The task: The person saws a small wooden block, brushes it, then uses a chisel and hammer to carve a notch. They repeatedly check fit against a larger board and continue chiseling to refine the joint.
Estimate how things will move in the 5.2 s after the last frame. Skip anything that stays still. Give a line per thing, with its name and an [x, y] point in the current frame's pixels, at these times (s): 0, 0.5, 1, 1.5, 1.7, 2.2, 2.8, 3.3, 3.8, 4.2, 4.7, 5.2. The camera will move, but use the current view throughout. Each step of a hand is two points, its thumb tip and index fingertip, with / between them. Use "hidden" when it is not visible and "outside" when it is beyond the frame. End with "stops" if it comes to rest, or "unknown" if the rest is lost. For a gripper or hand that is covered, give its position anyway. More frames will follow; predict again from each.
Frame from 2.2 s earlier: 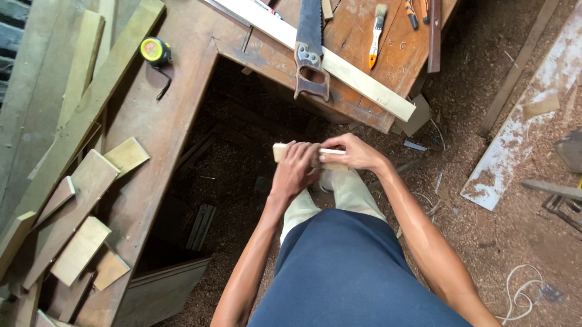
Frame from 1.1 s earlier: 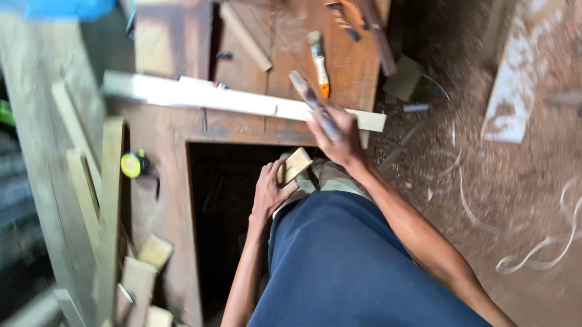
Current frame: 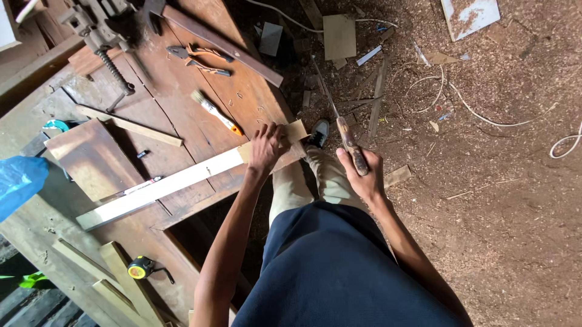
small wooden block: [273, 142] [271, 141] [268, 142] [268, 143] [269, 144] [262, 144] [260, 135] [260, 135] [264, 127] [248, 145] [231, 159] [205, 221]
hand saw: [337, 114] [319, 119] [292, 128] [302, 137] [302, 135] [325, 141] [335, 145] [335, 143] [330, 138] [314, 104] [266, 98] [172, 144]
left hand: [289, 147]/[278, 126] [285, 125]/[274, 110] [285, 119]/[274, 108] [284, 120]/[273, 104] [286, 121]/[274, 108] [287, 147]/[272, 124] [281, 128]/[279, 120] [285, 136]/[270, 113] [282, 127]/[269, 107] [256, 140]/[236, 131] [214, 156]/[222, 150] [188, 231]/[188, 222]
right hand: [342, 154]/[345, 163] [327, 166]/[328, 177] [308, 173]/[313, 185] [312, 165]/[317, 177] [316, 175]/[320, 187] [327, 162]/[332, 176] [334, 168]/[336, 180] [337, 167]/[341, 179] [337, 168]/[340, 179] [312, 159]/[325, 163] [279, 195]/[292, 163] [246, 184]/[240, 172]

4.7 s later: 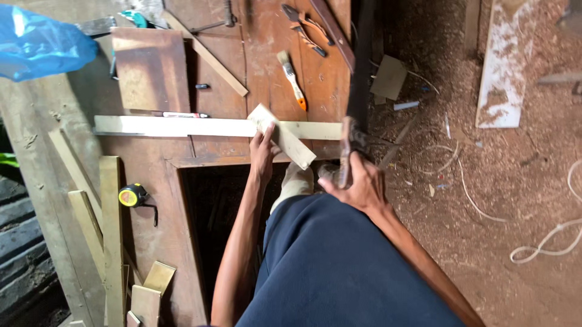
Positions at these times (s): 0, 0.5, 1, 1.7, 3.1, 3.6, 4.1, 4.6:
small wooden block: [282, 137] [227, 183] [238, 162] [293, 123] [317, 126] [320, 128] [318, 132] [316, 132]
hand saw: [358, 95] [241, 99] [228, 98] stops
paintbrush with orange-tipped handle: [292, 80] [292, 80] [280, 84] [348, 140] [385, 151] [367, 148] [361, 143] [373, 151]
left hand: [271, 127]/[277, 127] [209, 184]/[210, 176] [223, 165]/[227, 160] [284, 123]/[286, 121] [314, 131]/[311, 147] [338, 138]/[332, 115] [334, 141]/[329, 121] [333, 142]/[327, 120]
right hand: [328, 181]/[345, 162] [285, 164]/[286, 152] [285, 111]/[293, 97] [359, 144]/[356, 140] [386, 154]/[388, 156] [366, 156]/[364, 161] [362, 150]/[362, 154] [377, 151]/[375, 153]

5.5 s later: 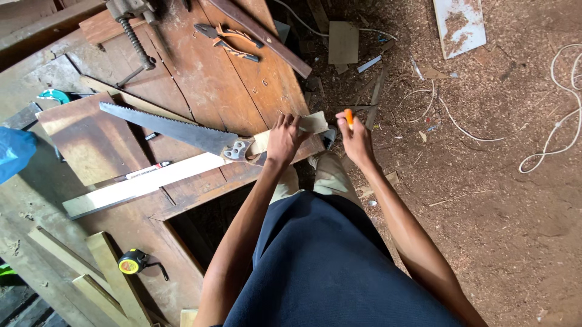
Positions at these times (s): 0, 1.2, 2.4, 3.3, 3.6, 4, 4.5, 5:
small wooden block: [290, 133] [291, 130] [285, 137] [295, 147] [296, 151] [303, 149] stops
paintbrush with orange-tipped handle: [347, 123] [347, 130] [321, 159] [324, 160] [350, 125] [357, 119] [342, 156] [356, 131]
left hand: [312, 133]/[297, 112] [312, 132]/[297, 112] [277, 110]/[299, 126] [288, 119]/[327, 120] [292, 122]/[330, 127] [300, 122]/[335, 131] [305, 126]/[320, 138] [312, 123]/[318, 141]
right hand: [341, 121]/[339, 119] [358, 118]/[347, 125] [326, 160]/[320, 154] [329, 156]/[324, 152] [349, 133]/[345, 126] [355, 129]/[350, 120] [343, 147]/[335, 144] [354, 139]/[349, 131]

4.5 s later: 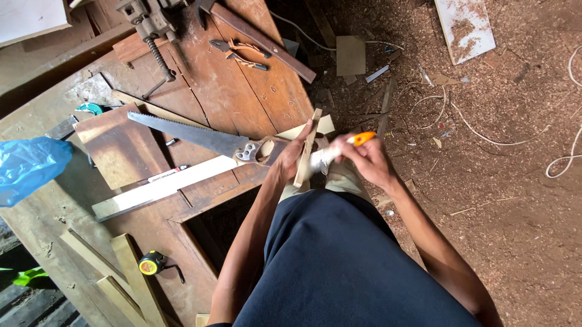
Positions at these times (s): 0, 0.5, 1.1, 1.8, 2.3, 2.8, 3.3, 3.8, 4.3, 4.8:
paintbrush with orange-tipped handle: [338, 151] [351, 127] [345, 157] [346, 130] [335, 142] [339, 134] [340, 132] [326, 153] [342, 129] [331, 151]
left hand: [305, 125]/[320, 137] [312, 124]/[319, 141] [296, 124]/[313, 134] [308, 129]/[319, 144] [310, 138]/[313, 128] [309, 129]/[318, 142] [309, 130]/[319, 142] [307, 127]/[318, 138] stops
right hand: [338, 142]/[332, 140] [350, 134]/[345, 128] [351, 157]/[342, 155] [347, 133]/[342, 126] [338, 141]/[331, 136] [338, 139]/[333, 134] [340, 137]/[334, 134] [335, 149]/[329, 146] [346, 135]/[340, 131] [339, 144]/[332, 143]

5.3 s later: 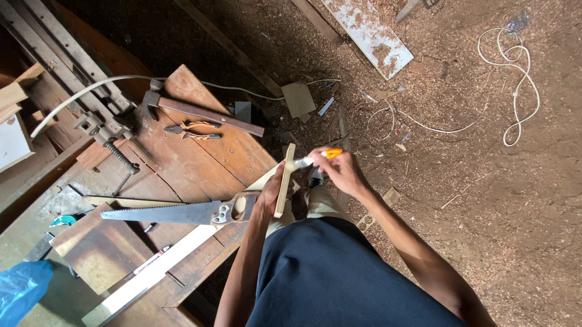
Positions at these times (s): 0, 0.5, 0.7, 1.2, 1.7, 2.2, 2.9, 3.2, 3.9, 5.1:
small wooden block: [285, 181] [279, 180] [278, 180] [280, 180] [282, 182] [283, 182] [285, 184] [281, 181] [287, 187] [206, 168]
paintbrush with orange-tipped handle: [314, 159] [303, 177] [310, 157] [303, 170] [303, 178] [315, 163] [312, 169] [300, 192] [316, 160] [243, 136]
left hand: [280, 162]/[296, 170] [275, 164]/[287, 171] [278, 162]/[297, 170] [286, 167]/[295, 174] [282, 172]/[294, 175] [281, 161]/[291, 180] [282, 166]/[292, 186] [279, 165]/[297, 175] [286, 167]/[305, 175] [227, 203]/[225, 204]
right hand: [317, 162]/[311, 161] [307, 168]/[300, 169] [314, 164]/[308, 160] [309, 167]/[301, 166] [310, 174]/[302, 172] [319, 163]/[313, 161] [317, 170]/[311, 170] [308, 188]/[299, 188] [319, 166]/[314, 161] [271, 195]/[260, 199]

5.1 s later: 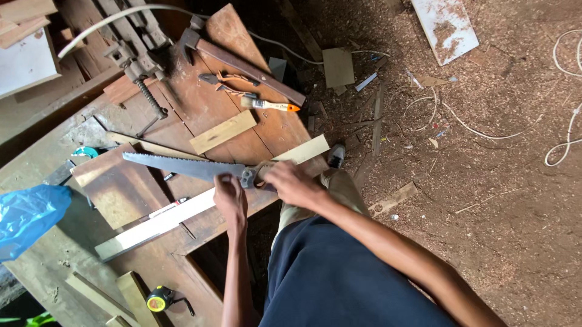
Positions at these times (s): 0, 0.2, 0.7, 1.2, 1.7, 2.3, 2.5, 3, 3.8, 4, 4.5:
hand saw: [200, 169] [204, 169] [338, 95] [360, 113] [293, 130] [285, 141] [295, 139] [301, 134] [330, 137] [345, 144] [368, 129]
long pale wooden board: [214, 197] [214, 197] [215, 200] [220, 194] [214, 195] [212, 197] [212, 197] [212, 199] [211, 201] [215, 198] [248, 181]
left hand: [233, 177]/[231, 177] [244, 202]/[244, 202] [286, 177]/[271, 156] [313, 145]/[298, 126] [301, 135]/[293, 118] [297, 142]/[292, 118] [298, 140]/[293, 117] [298, 142]/[291, 120] [298, 139]/[295, 123] [301, 148]/[299, 135] [322, 174]/[319, 171]
right hand: [280, 178]/[268, 180] [261, 187]/[257, 176] [356, 170]/[366, 181] [374, 150]/[371, 149] [339, 170]/[344, 186] [327, 175]/[332, 190] [326, 175]/[331, 190] [324, 172]/[331, 187] [343, 173]/[347, 187] [347, 169]/[350, 178] [352, 161]/[362, 160]

